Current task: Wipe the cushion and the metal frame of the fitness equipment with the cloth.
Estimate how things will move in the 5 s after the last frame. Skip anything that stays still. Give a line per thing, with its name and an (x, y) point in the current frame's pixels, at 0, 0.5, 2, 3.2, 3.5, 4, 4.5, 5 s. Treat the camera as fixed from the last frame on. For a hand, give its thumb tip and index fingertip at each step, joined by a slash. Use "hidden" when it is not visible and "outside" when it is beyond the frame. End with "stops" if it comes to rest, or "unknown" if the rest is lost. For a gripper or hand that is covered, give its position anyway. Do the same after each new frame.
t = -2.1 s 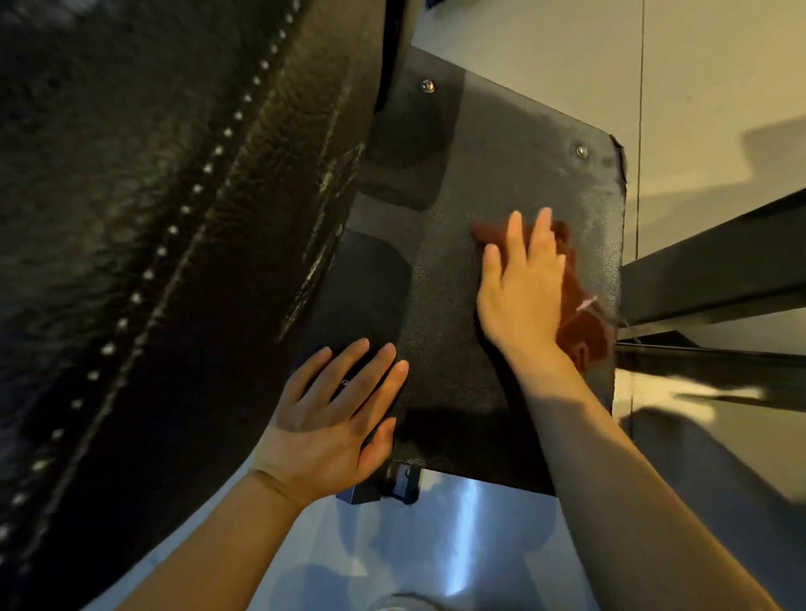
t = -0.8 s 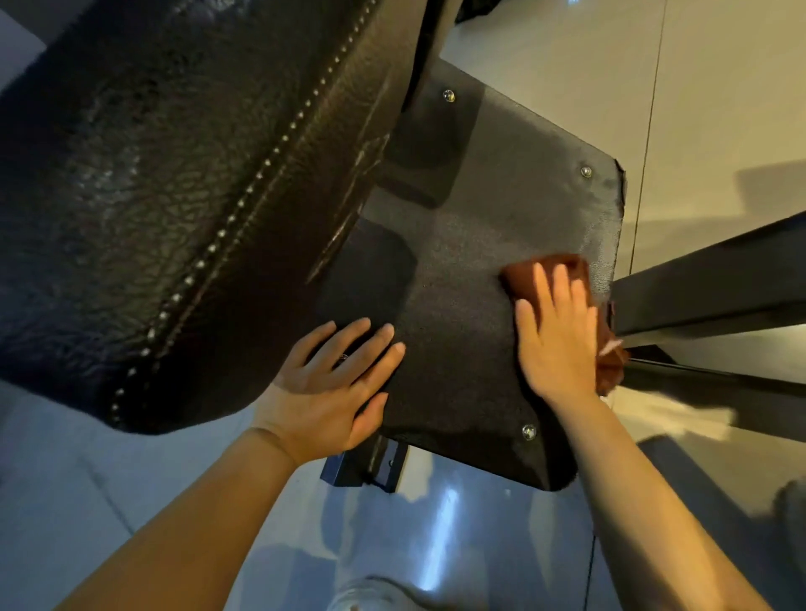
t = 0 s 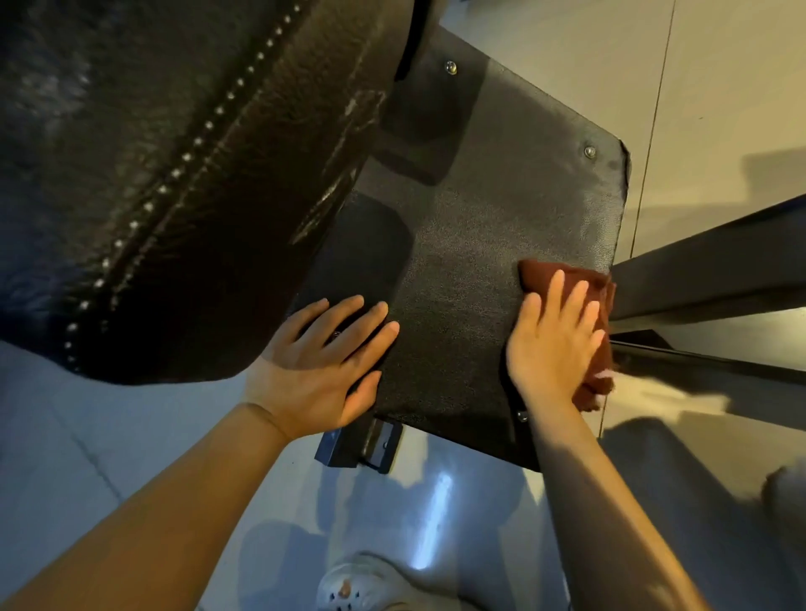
reddish-brown cloth: (570, 321) (384, 310) (450, 370) (406, 384) (364, 350) (492, 349) (369, 354) (486, 309)
left hand: (370, 362)/(381, 315) (274, 456)/(288, 394) (306, 441)/(282, 362) (296, 501)/(283, 441) (290, 491)/(270, 438) (310, 469)/(289, 417) (300, 438)/(277, 407) (317, 456)/(295, 381)
right hand: (536, 298)/(564, 271) (322, 337)/(318, 289) (385, 355)/(415, 307) (341, 430)/(329, 374) (276, 373)/(272, 323) (485, 325)/(480, 316) (309, 389)/(299, 362) (441, 300)/(448, 267)

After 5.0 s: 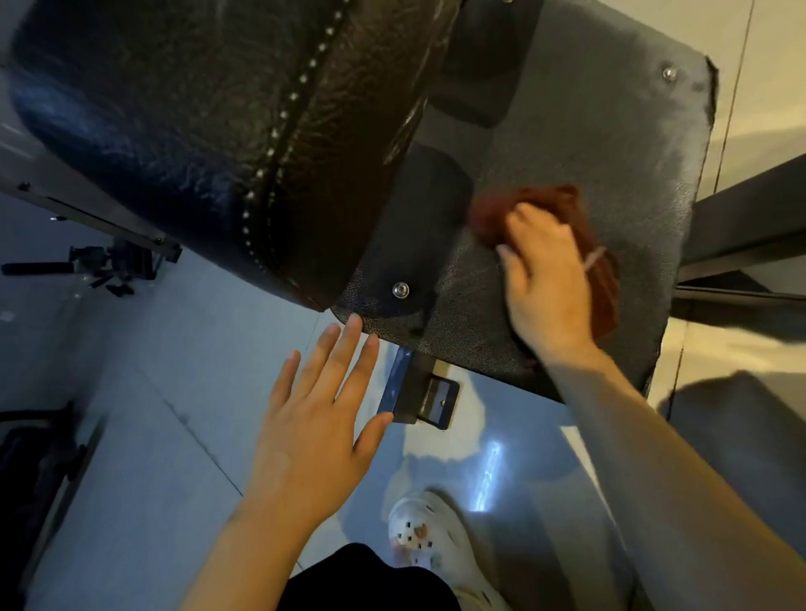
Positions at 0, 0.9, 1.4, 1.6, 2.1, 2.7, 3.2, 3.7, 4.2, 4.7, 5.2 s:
reddish-brown cloth: (554, 254) (613, 236) (632, 232) (647, 290) (496, 467) outside hidden outside outside (525, 608) (502, 572)
left hand: (391, 400)/(365, 331) (422, 402)/(406, 338) (434, 405)/(416, 367) (500, 436)/(482, 390) (519, 471)/(513, 415) unknown
right hand: (505, 249)/(511, 214) (564, 204)/(581, 180) (589, 212)/(611, 180) (612, 285)/(631, 253) (466, 509)/(469, 399) unknown

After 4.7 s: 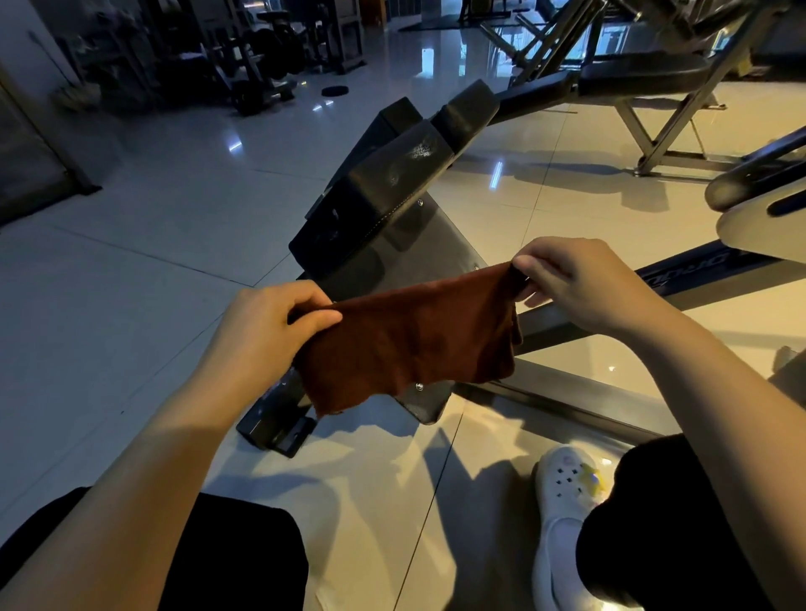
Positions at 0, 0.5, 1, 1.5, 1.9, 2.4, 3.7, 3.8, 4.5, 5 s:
reddish-brown cloth: (409, 338) (402, 336) (377, 343) (319, 385) (365, 372) (363, 362) (408, 341) (410, 345) (412, 341) (419, 364)
left hand: (338, 310)/(340, 310) (339, 297)/(345, 300) (309, 285)/(315, 295) (323, 304)/(323, 306) (326, 283)/(324, 290) (310, 299)/(305, 301) (318, 311)/(325, 324) (328, 319)/(325, 327) (320, 310)/(328, 308) (355, 338)/(347, 346)
right hand: (511, 260)/(503, 267) (507, 261)/(500, 261) (481, 297)/(475, 266) (413, 376)/(417, 351) (419, 373)/(422, 348) (454, 306)/(460, 288) (490, 272)/(493, 275) (490, 269)/(493, 278) (498, 284)/(509, 278) (498, 281)/(494, 295)

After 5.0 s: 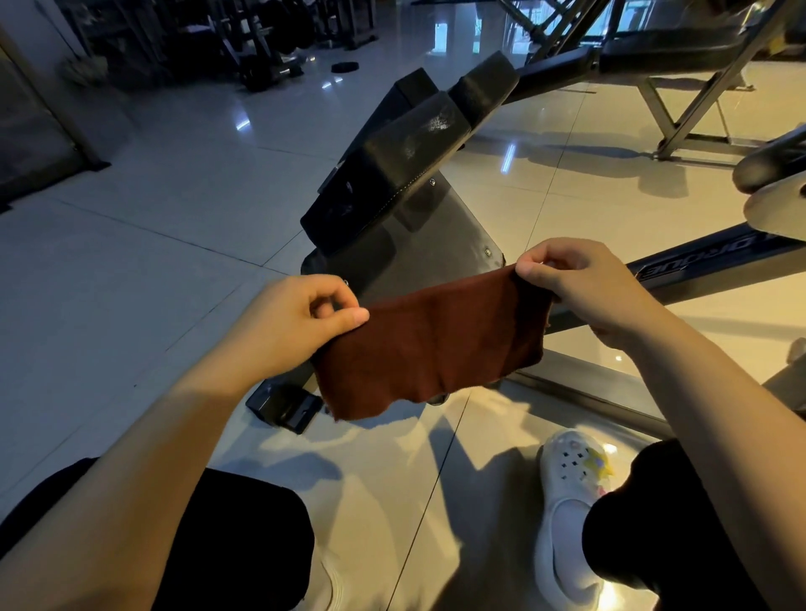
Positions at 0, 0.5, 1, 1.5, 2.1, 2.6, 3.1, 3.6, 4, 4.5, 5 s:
reddish-brown cloth: (431, 340) (452, 368) (406, 374) (459, 328) (401, 125) (385, 169) (390, 144) (404, 135) (447, 139) (434, 145) (413, 132)
left hand: (366, 313)/(359, 321) (388, 390)/(439, 339) (400, 329)/(399, 288) (397, 303)/(397, 280) (355, 133)/(342, 97) (337, 125)/(317, 83) (331, 85)/(338, 74) (371, 103)/(358, 63) (361, 106)/(357, 74) (355, 102)/(374, 89) (356, 106)/(368, 93)
right hand: (513, 258)/(509, 273) (496, 251)/(494, 255) (398, 336)/(390, 324) (486, 268)/(464, 270) (374, 130)/(374, 89) (425, 106)/(416, 92) (352, 105)/(374, 81) (393, 104)/(380, 91) (452, 83)/(442, 80) (435, 97)/(431, 102) (403, 124)/(443, 83)

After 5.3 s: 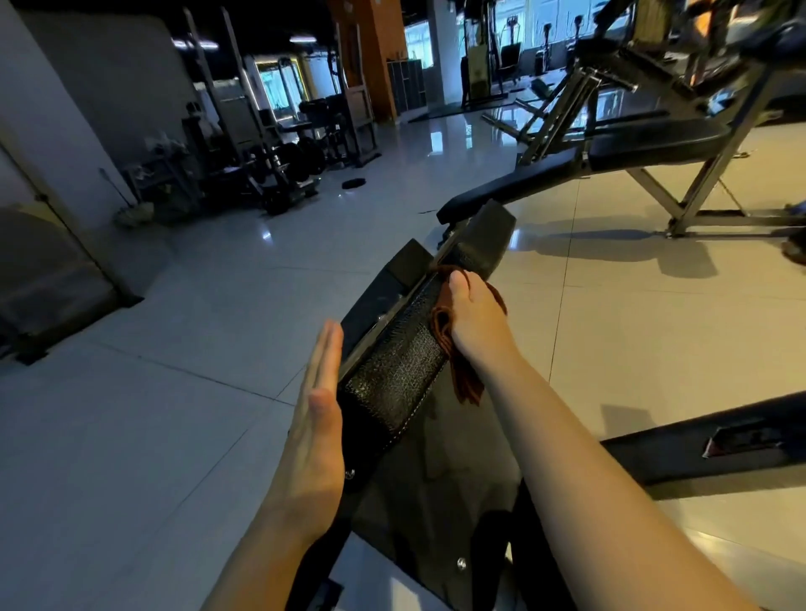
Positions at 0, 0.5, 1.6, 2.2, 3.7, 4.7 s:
reddish-brown cloth: (458, 328) (410, 359) (448, 340) (375, 402) (309, 537) (287, 480)
left hand: (325, 403)/(342, 321) (321, 392)/(355, 319) (310, 392)/(346, 316) (208, 426)/(274, 397) (254, 457)/(254, 446) (317, 465)/(291, 425)
right hand: (452, 274)/(439, 289) (397, 342)/(431, 287) (439, 302)/(434, 284) (348, 451)/(323, 403) (306, 513)/(311, 497) (375, 335)/(357, 317)

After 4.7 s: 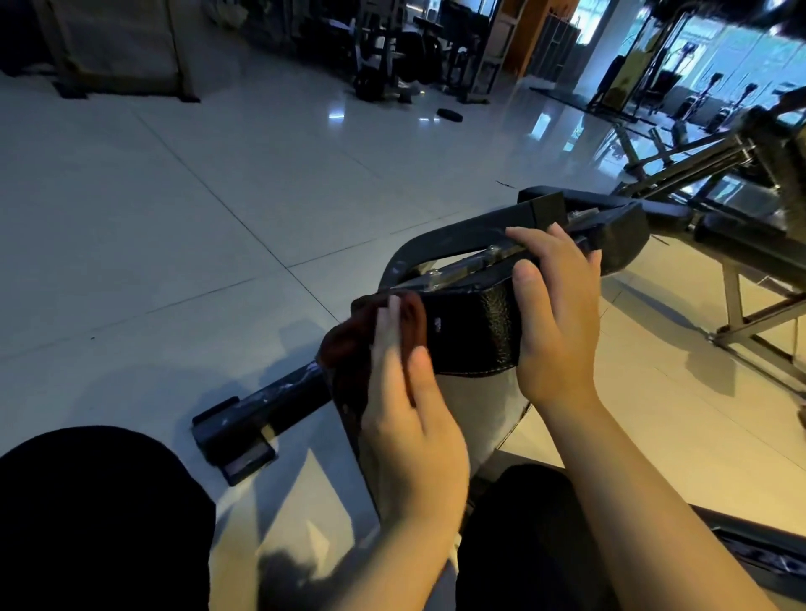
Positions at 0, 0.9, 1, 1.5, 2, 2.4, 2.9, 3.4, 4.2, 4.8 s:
reddish-brown cloth: (371, 346) (365, 358) (363, 356) (377, 357) (402, 359) (371, 361) (370, 347) (351, 357) (426, 375) (621, 327)
left hand: (420, 349)/(392, 297) (411, 369)/(393, 327) (395, 365)/(376, 326) (427, 363)/(408, 321) (480, 373)/(450, 323) (401, 369)/(366, 319) (402, 346)/(384, 301) (364, 359)/(356, 330) (424, 375)/(499, 319) (502, 287)/(534, 266)
right hand: (535, 259)/(506, 231) (534, 263)/(512, 233) (536, 262)/(515, 231) (536, 265)/(517, 230) (538, 267)/(518, 228) (528, 263)/(514, 229) (528, 261)/(515, 229) (527, 260)/(521, 222) (380, 457)/(394, 365) (550, 308)/(544, 299)

